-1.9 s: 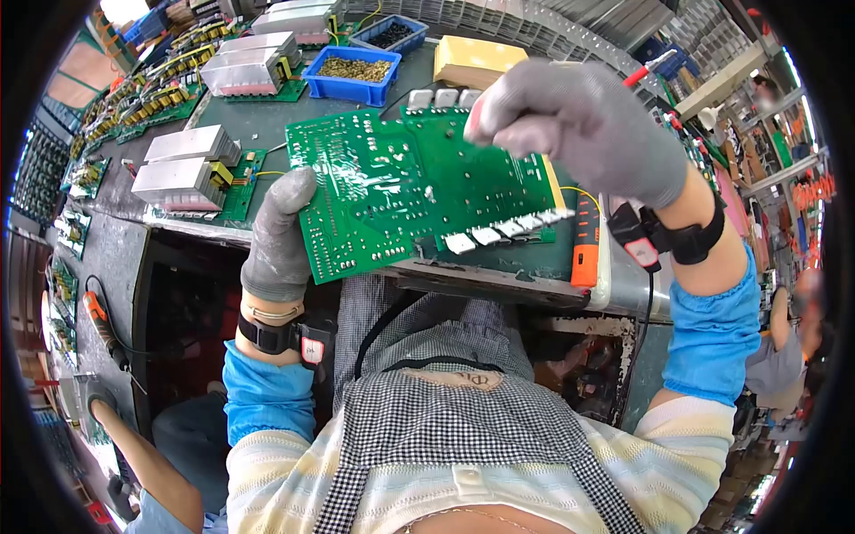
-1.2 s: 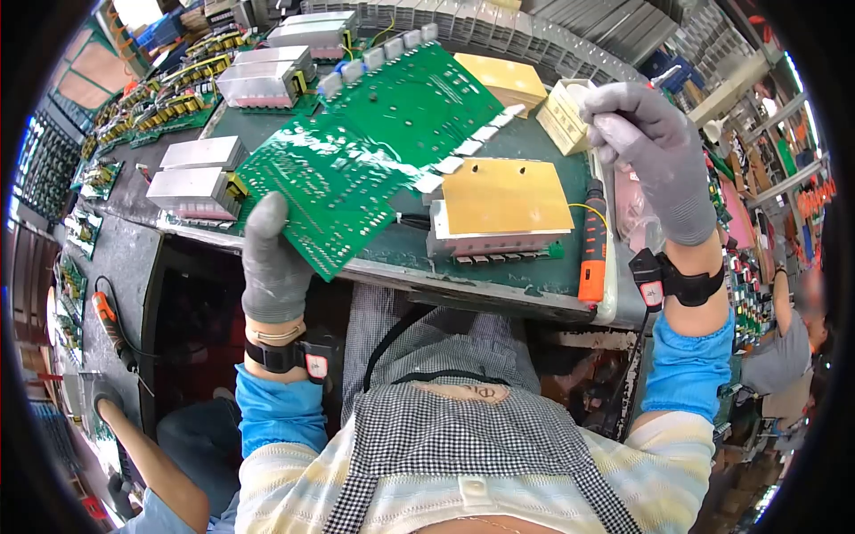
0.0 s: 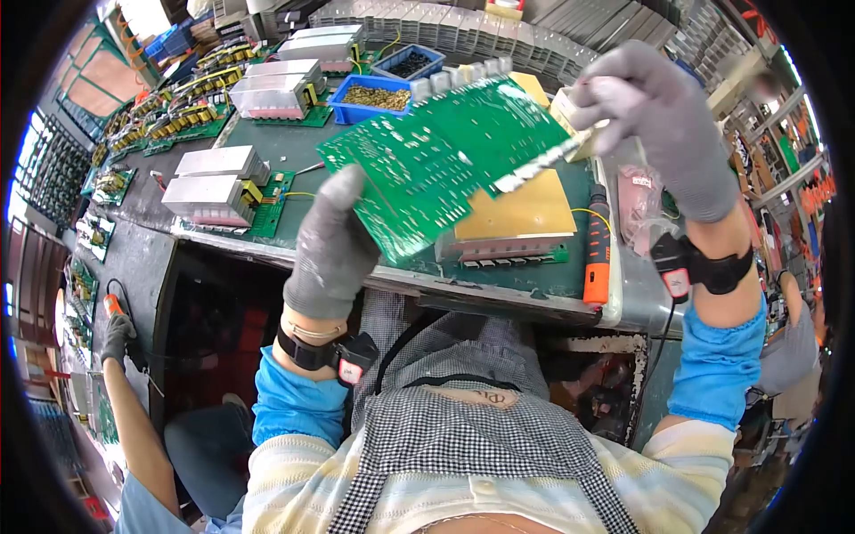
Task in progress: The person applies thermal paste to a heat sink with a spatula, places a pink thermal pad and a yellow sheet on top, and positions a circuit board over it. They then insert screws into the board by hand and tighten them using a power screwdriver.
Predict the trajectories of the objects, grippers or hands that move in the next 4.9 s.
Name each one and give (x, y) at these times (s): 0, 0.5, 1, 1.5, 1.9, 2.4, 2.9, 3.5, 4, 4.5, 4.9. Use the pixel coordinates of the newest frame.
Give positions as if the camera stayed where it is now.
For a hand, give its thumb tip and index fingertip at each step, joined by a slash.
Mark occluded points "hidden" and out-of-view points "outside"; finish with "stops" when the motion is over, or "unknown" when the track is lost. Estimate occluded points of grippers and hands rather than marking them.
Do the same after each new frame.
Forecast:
large green circuit board: (445, 160) (372, 79) (363, 95) stops
small black spacer: hidden hidden hidden (509, 211) (491, 221) stops
small black spacer: hidden hidden hidden hidden hidden hidden hidden hidden (560, 204) (539, 208) (531, 211)
left hand: (349, 163)/(402, 141) (332, 98)/(339, 99) (332, 118)/(351, 132) (453, 267)/(411, 154) (449, 262)/(420, 161) (450, 261)/(425, 166) stops
right hand: (592, 85)/(581, 84) (633, 142)/(624, 137) (594, 173)/(580, 169) (518, 210)/(508, 197) (499, 216)/(489, 208) (497, 228)/(486, 217) (484, 227)/(484, 213) (565, 183)/(556, 189) (566, 196)/(559, 184) (539, 213)/(542, 194) (533, 210)/(539, 203)

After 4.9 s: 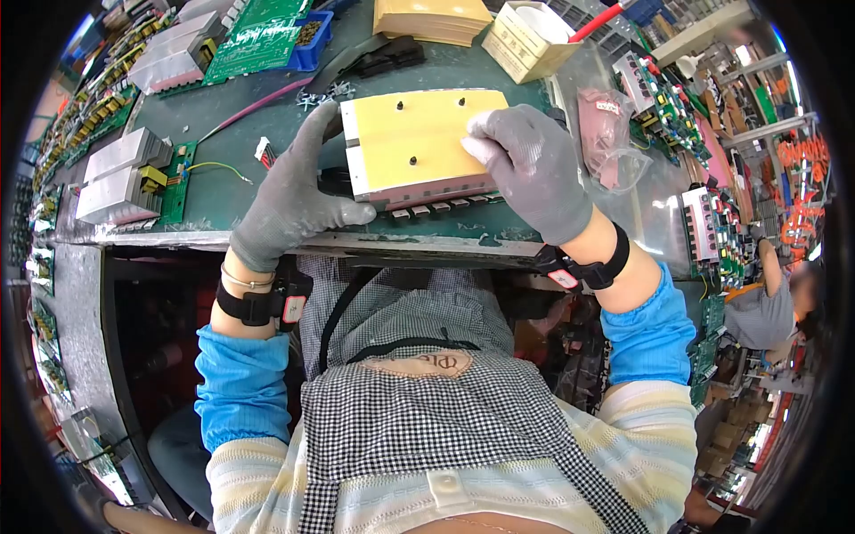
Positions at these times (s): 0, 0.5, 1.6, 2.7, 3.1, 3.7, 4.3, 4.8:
large green circuit board: (262, 32) (262, 32) (264, 12) (721, 191) (733, 147) (465, 134) (455, 122) (457, 122)
left hand: (376, 217)/(330, 107) (372, 214)/(331, 109) (235, 51)/(244, 51) (618, 195)/(628, 180) (192, 82)/(261, 58) (396, 215)/(373, 35) (410, 203)/(385, 66) (403, 198)/(387, 64)
right hand: (473, 142)/(479, 133) (513, 122)/(519, 92) (578, 163)/(570, 144) (730, 316)/(668, 119) (699, 198)/(710, 157) (549, 156)/(490, 60) (534, 155)/(480, 66) (533, 161)/(481, 71)

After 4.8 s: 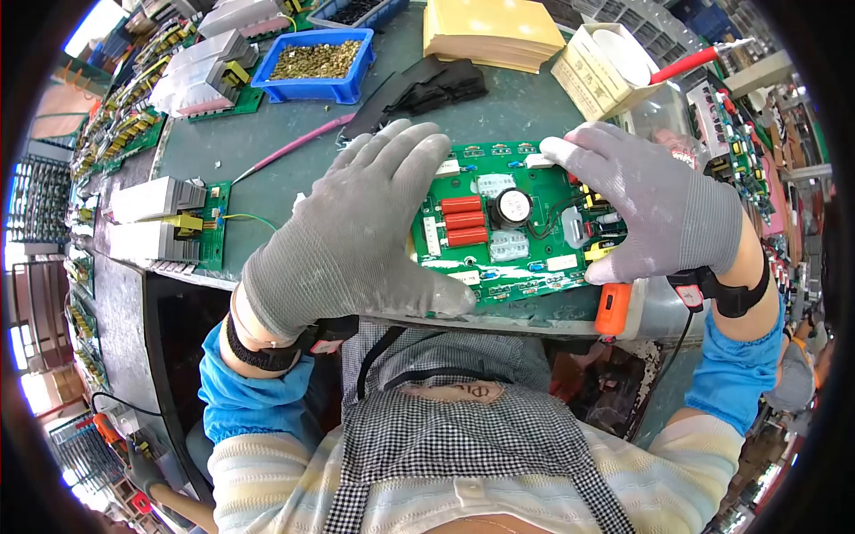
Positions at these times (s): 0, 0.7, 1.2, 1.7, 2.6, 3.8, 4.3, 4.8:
large green circuit board: (521, 219) (523, 226) (521, 231) (523, 226) (519, 232) (516, 249) (526, 244) (529, 242)
heat sink assembly with yellow sheet: hidden hidden hidden hidden (404, 244) (497, 307) stops
red and black wire bundle with white connector: (328, 278) (328, 278) (328, 278) (328, 278) (328, 278) (328, 278) (328, 278) (336, 203)
left hand: (452, 307)/(438, 135) (456, 316)/(439, 141) (455, 315)/(436, 144) (449, 311)/(438, 145) (418, 315)/(373, 162) (477, 319)/(487, 189) (243, 268)/(255, 250) (341, 155)/(340, 162)
right hand: (600, 265)/(556, 146) (574, 292)/(559, 149) (567, 281)/(559, 154) (532, 315)/(518, 150) (521, 306)/(510, 171) (515, 296)/(488, 153) (528, 313)/(449, 167) (523, 314)/(457, 171)

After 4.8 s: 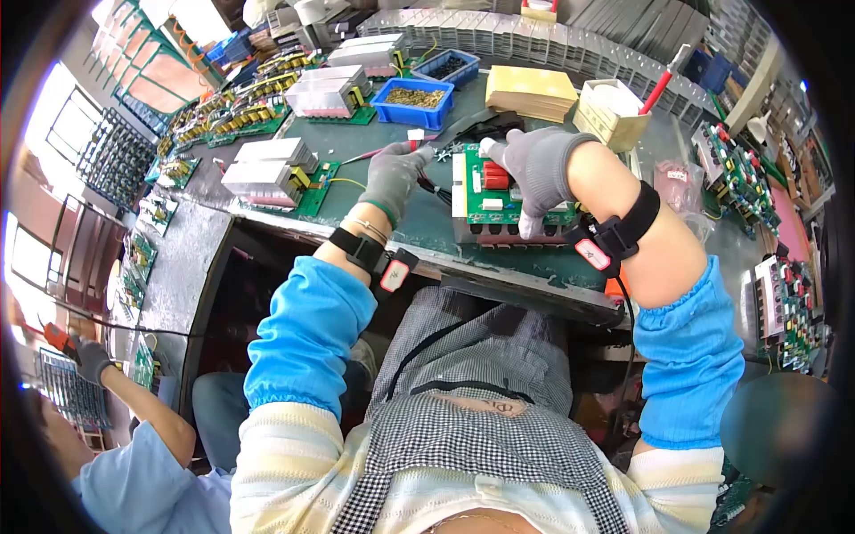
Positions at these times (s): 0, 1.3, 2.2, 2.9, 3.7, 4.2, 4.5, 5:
large green circuit board: (537, 187) (531, 195) (523, 195) (500, 202) (508, 196) (522, 192) stops
red and black wire bundle with white connector: (422, 167) (470, 178) (480, 176) (469, 179) (475, 177) (475, 172) (451, 175) (458, 183)
left hand: (429, 144)/(426, 153) (465, 186)/(470, 180) (477, 185)/(481, 165) (471, 184)/(467, 166) (473, 186)/(468, 170) (475, 184)/(478, 174) (416, 192)/(430, 161) (443, 193)/(441, 184)
right hand: (535, 234)/(496, 149) (535, 235)/(503, 161) (526, 232)/(507, 173) (539, 223)/(522, 205) (534, 232)/(519, 197) (541, 233)/(513, 168) (540, 234)/(500, 152) (535, 233)/(496, 151)

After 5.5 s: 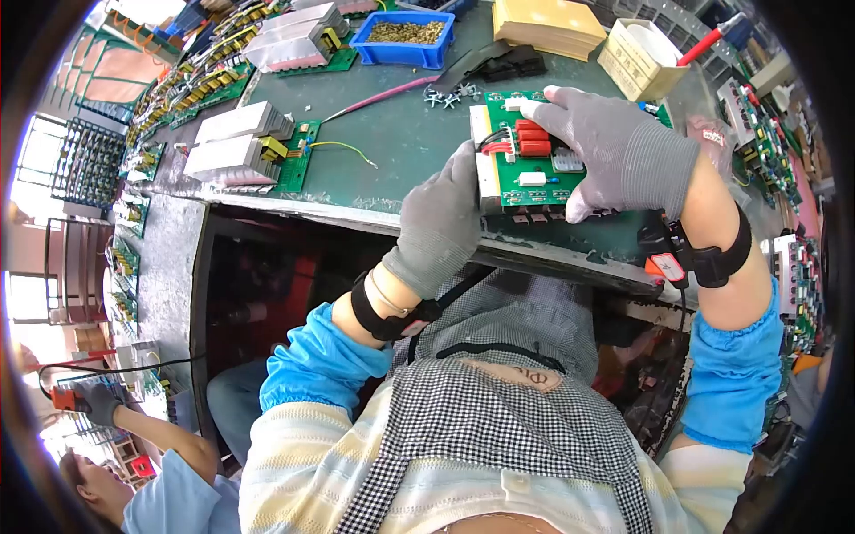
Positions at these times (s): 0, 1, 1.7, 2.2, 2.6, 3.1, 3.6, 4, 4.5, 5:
orange and black power screwdriver: (670, 156) (670, 156) (670, 156) (746, 296) hidden hidden hidden (673, 151) (679, 128) (764, 122)
small brass screw: hidden hidden hidden hidden (390, 15) (396, 7) (387, 96) (392, 172) (381, 188) (466, 83)
left hand: (469, 196)/(470, 143) (412, 31)/(404, 24) (421, 22)/(416, 23) (406, 8)/(401, 14) (375, 18)/(389, 9) (388, 1)/(399, 3) (366, 102)/(395, 89) (368, 154)/(398, 168) (380, 151)/(419, 169) (352, 107)/(383, 105)
right hand: (585, 218)/(529, 109) (670, 187)/(667, 106) (671, 191)/(660, 173) (749, 249)/(759, 229) (791, 183)/(803, 156) unknown

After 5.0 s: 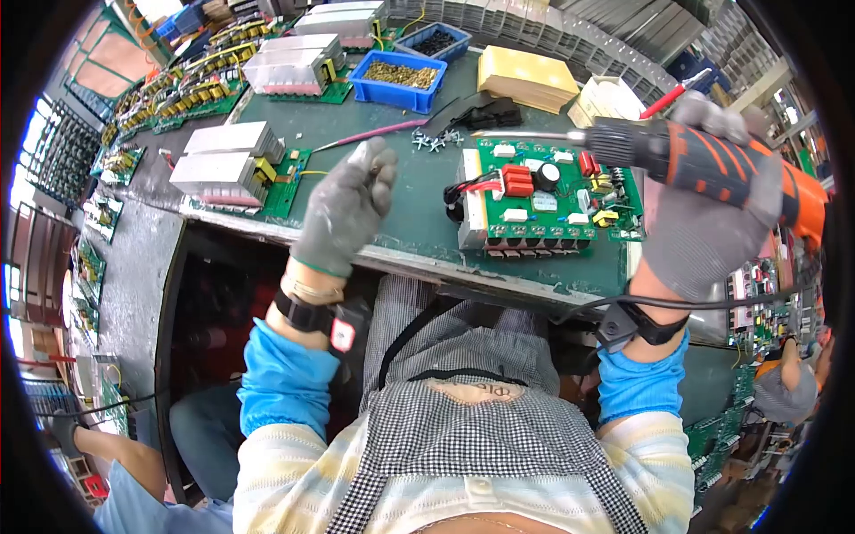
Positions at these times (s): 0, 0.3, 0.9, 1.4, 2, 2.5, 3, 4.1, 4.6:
orange and black power screwdriver: (711, 167) (735, 204) (733, 227) (691, 189) (654, 145) (626, 109) (621, 95) outside (676, 141)
thin black plastic plate: hidden (461, 106) (452, 77) (445, 174) (455, 179) (457, 184) (459, 183) (454, 189) (458, 199)
small brass screw: (476, 133) (557, 152) (563, 179) (494, 172) (479, 157) (466, 141) (466, 141) hidden hidden
left hand: (359, 141)/(382, 142) (454, 120)/(443, 117) (456, 100)/(430, 102) (446, 148)/(450, 177) (455, 149)/(461, 158) (452, 153)/(458, 175) (456, 154)/(453, 182) (408, 147)/(422, 140) (455, 241)/(457, 181)
right hand: (765, 166)/(740, 110) (790, 232)/(773, 165) (779, 251)/(767, 177) (773, 221)/(742, 116) (728, 161)/(697, 74) (668, 111)/(649, 44) (633, 98)/(617, 27) outside (753, 114)/outside

